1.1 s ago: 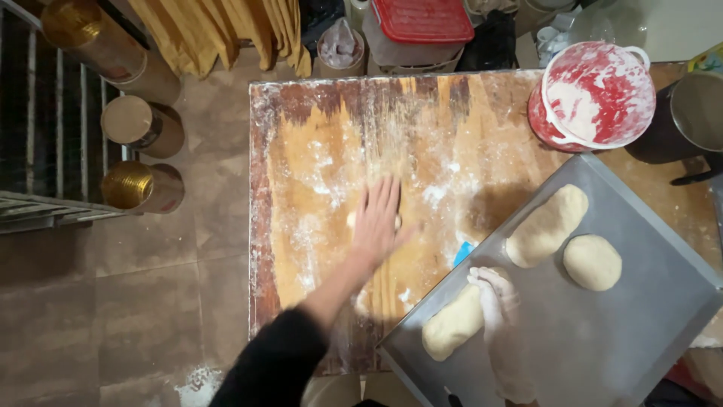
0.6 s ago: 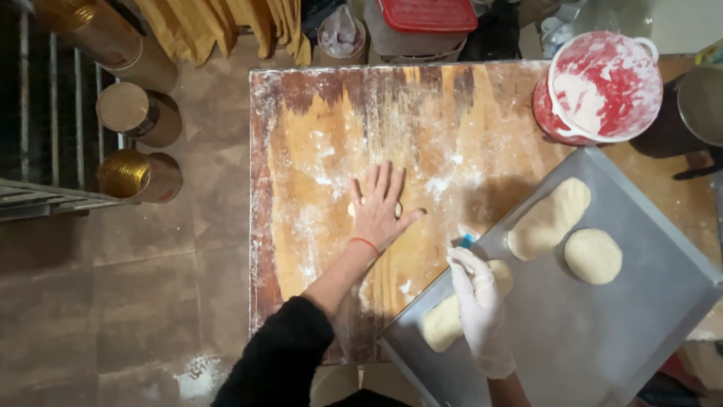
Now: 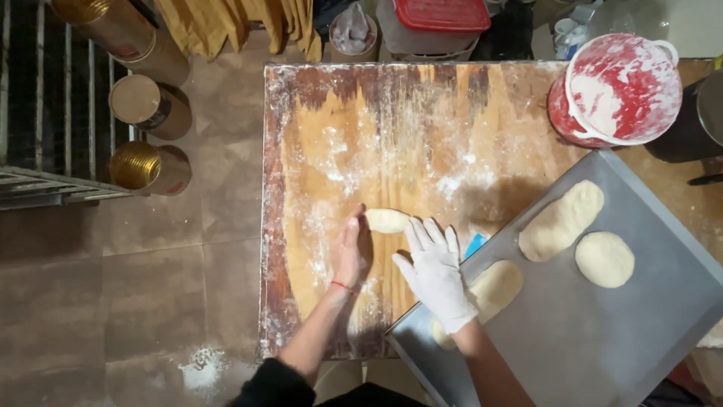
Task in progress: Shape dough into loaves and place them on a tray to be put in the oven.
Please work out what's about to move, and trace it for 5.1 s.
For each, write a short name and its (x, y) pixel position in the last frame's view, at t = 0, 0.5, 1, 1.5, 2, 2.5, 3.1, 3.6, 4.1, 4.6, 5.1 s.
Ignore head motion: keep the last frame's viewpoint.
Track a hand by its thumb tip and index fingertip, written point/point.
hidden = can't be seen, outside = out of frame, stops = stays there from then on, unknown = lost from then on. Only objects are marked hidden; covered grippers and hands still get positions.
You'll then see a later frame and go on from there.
small oval dough piece: (386, 220) (385, 215) (385, 216) (389, 215) (394, 214) (485, 291) (529, 334) (527, 332) (528, 331) (528, 331) (537, 324)
metal baking tray: (565, 296) (565, 296) (565, 296) (565, 296) (565, 296) (565, 296) (565, 296) (565, 296) (535, 304) (536, 300) (566, 327)
left hand: (353, 218)/(359, 206) (333, 229)/(344, 219) (315, 242)/(330, 237) (326, 234)/(342, 230) (395, 218)/(383, 202) (481, 300)/(481, 273) (518, 351)/(511, 330) (508, 387)/(536, 343) (436, 368)/(433, 356) (406, 378)/(406, 373) (441, 393)/(429, 355)
right hand: (398, 255)/(413, 224) (372, 246)/(389, 209) (350, 255)/(368, 208) (379, 249)/(399, 207) (420, 243)/(447, 206) (505, 299)/(500, 275) (545, 330)/(550, 322) (606, 366)/(632, 359) outside/(626, 406) (620, 389)/(595, 376) outside/(639, 405)

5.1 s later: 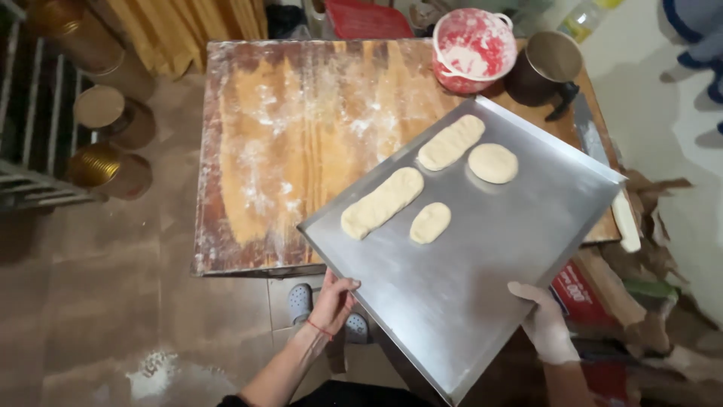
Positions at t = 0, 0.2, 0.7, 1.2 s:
small oval dough piece: (430, 223) (433, 230) (232, 166) outside
metal baking tray: (463, 237) (480, 242) (294, 151) outside
left hand: (355, 286)/(348, 263) (339, 299)/(334, 271) (107, 325)/(109, 262) outside

